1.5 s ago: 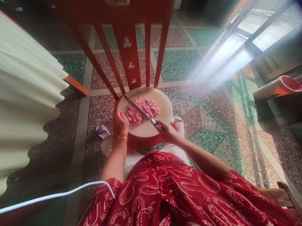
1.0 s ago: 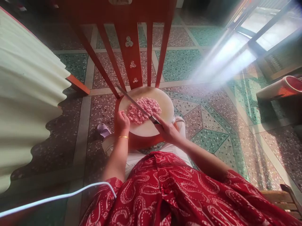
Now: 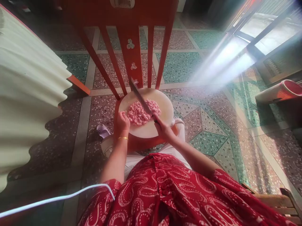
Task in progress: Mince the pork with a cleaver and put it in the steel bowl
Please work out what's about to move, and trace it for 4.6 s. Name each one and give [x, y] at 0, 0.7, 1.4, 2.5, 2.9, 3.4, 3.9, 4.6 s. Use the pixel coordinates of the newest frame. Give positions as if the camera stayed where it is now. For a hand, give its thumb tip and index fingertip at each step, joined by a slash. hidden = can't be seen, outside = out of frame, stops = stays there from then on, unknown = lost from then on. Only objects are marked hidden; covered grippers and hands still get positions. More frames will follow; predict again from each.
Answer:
steel cleaver: [143, 103] [150, 98] [153, 113] [161, 90] [158, 92] [173, 114] [157, 110] [148, 94]
right hand: [156, 125]/[154, 115] [164, 118]/[161, 110] [162, 120]/[159, 114] [170, 114]/[167, 108] [170, 114]/[167, 108] [180, 124]/[174, 127] [160, 118]/[156, 120] [166, 121]/[162, 113]

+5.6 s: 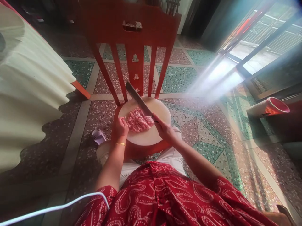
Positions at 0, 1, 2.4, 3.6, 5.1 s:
steel cleaver: [143, 105] [143, 102] [144, 121] [147, 91] [152, 112]
right hand: [155, 125]/[152, 116] [153, 122]/[151, 114] [154, 132]/[150, 125] [156, 122]/[154, 112] [160, 119]/[158, 114]

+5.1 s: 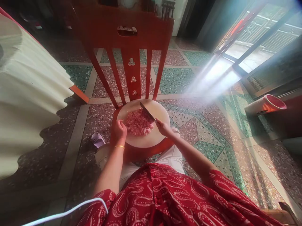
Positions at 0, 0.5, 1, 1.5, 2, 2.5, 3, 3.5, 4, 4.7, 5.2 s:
steel cleaver: [150, 114] [152, 116] [157, 114] [161, 113] [144, 110] [149, 123] [146, 120] [146, 116] [146, 110] [149, 119] [151, 119]

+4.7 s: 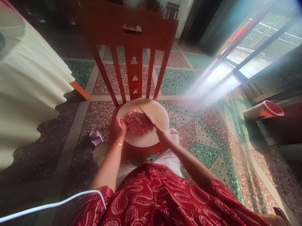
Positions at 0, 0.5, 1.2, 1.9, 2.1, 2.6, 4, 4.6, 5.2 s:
steel cleaver: [149, 119] [151, 118] [145, 106] [143, 112] [142, 122] [142, 126] [131, 140] [134, 135] [146, 121]
pile of minced pork: [138, 123] [138, 123] [138, 123] [138, 123] [138, 123] [138, 123] [138, 123] [138, 123] [146, 122]
left hand: [121, 121]/[122, 119] [121, 121]/[123, 119] [121, 121]/[122, 119] [121, 121]/[122, 119] [121, 122]/[122, 119] [121, 122]/[122, 119] [105, 126]/[107, 125] [116, 124]/[118, 120] unknown
right hand: [159, 129]/[156, 121] [160, 130]/[157, 123] [155, 130]/[152, 121] [156, 130]/[152, 122] [154, 133]/[151, 125] [153, 136]/[149, 129] [144, 152]/[144, 151] [143, 147]/[144, 145] [157, 132]/[155, 130]

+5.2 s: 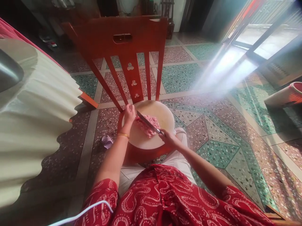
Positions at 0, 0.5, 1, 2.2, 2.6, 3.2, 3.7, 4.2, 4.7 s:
steel cleaver: [148, 124] [146, 122] [145, 126] [139, 103] [139, 103] [145, 123] [149, 124] [147, 115] [145, 106]
right hand: [160, 134]/[158, 132] [156, 132]/[153, 125] [153, 132]/[150, 125] [153, 126]/[149, 117] [153, 127]/[149, 118] [154, 132]/[150, 124] [158, 135]/[155, 128] [160, 131]/[157, 123] [159, 126]/[157, 117]

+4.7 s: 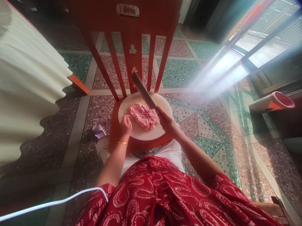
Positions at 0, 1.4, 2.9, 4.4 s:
steel cleaver: [146, 95] [164, 119] [144, 114] [141, 100]
right hand: [159, 117]/[158, 108] [172, 135]/[170, 128] [153, 121]/[151, 116] [156, 118]/[154, 109]

